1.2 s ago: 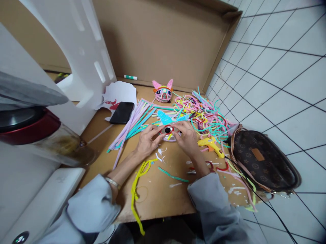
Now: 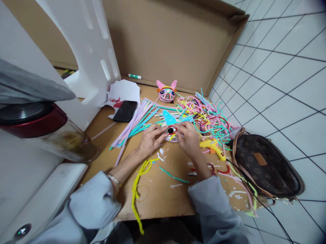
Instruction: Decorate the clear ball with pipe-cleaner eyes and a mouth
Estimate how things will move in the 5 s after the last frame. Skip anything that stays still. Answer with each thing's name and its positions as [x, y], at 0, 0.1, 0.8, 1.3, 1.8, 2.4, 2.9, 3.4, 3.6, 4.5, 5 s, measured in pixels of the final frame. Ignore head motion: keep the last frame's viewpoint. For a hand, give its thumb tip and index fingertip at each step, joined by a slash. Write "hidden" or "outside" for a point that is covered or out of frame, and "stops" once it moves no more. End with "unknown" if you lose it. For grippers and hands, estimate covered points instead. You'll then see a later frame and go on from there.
left hand: [166, 135]/[169, 128] [166, 135]/[169, 128] [167, 136]/[165, 123] [163, 132]/[163, 124] [164, 131]/[164, 129] [166, 134]/[168, 128] stops

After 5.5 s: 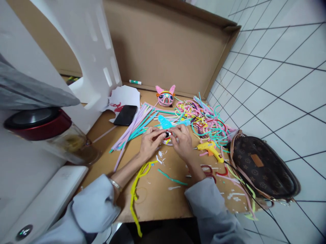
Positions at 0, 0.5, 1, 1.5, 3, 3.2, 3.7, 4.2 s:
right hand: [172, 135]/[166, 132] [172, 136]/[168, 131] [173, 138]/[170, 132] [173, 137]/[169, 132] [175, 134]/[171, 131] [175, 134]/[172, 131] [175, 135]/[173, 130] [175, 136]/[174, 132]

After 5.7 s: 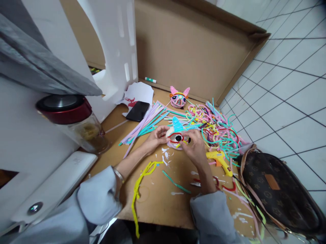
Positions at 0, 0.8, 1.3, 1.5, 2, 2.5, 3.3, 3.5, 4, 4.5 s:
left hand: [172, 141]/[169, 131] [170, 139]/[169, 138] [172, 141]/[169, 139] [172, 141]/[169, 139] [171, 140]/[169, 139] [171, 141]/[169, 139] [171, 140]/[168, 138] [170, 138]/[168, 137] [171, 138]/[168, 137] [170, 138]/[172, 136]

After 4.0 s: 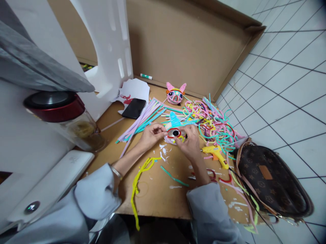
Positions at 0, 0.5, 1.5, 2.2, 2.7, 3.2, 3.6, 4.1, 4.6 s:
red pipe-cleaner loop: [174, 134] [174, 133] [172, 133] [172, 133] [172, 134] [171, 133] [170, 133] stops
left hand: [168, 134]/[165, 133] [167, 134]/[169, 132] [173, 133]/[168, 131] [174, 135]/[174, 130] [174, 138]/[175, 130] [173, 137]/[173, 130] [171, 137]/[172, 129] stops

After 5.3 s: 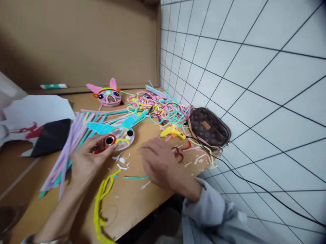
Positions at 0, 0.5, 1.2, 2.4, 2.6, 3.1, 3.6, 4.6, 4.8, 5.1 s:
yellow hot glue gun: [172, 132] [171, 131] [152, 114] [140, 123] [140, 123] [140, 124] [138, 124] stops
right hand: [148, 153]/[138, 151] [179, 136]/[177, 132] [148, 125]/[156, 123] [141, 129]/[148, 124] [141, 129]/[147, 125] [141, 129]/[148, 125] [141, 130]/[147, 127] [142, 130]/[145, 129] stops

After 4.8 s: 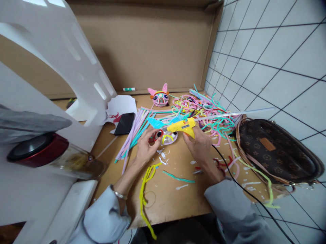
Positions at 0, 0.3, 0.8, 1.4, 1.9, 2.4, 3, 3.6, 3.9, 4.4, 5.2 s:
yellow hot glue gun: [183, 126] [182, 126] [182, 126] [184, 126] [207, 146] [191, 151] [208, 144] stops
right hand: [185, 133]/[188, 132] [186, 133]/[188, 134] [187, 134]/[188, 134] [185, 133]/[189, 132] [208, 150]/[213, 149] [197, 155]/[199, 152] [191, 135]/[188, 129] [173, 131]/[167, 122] [171, 132]/[167, 125] [168, 132]/[167, 126] [168, 132]/[167, 126]

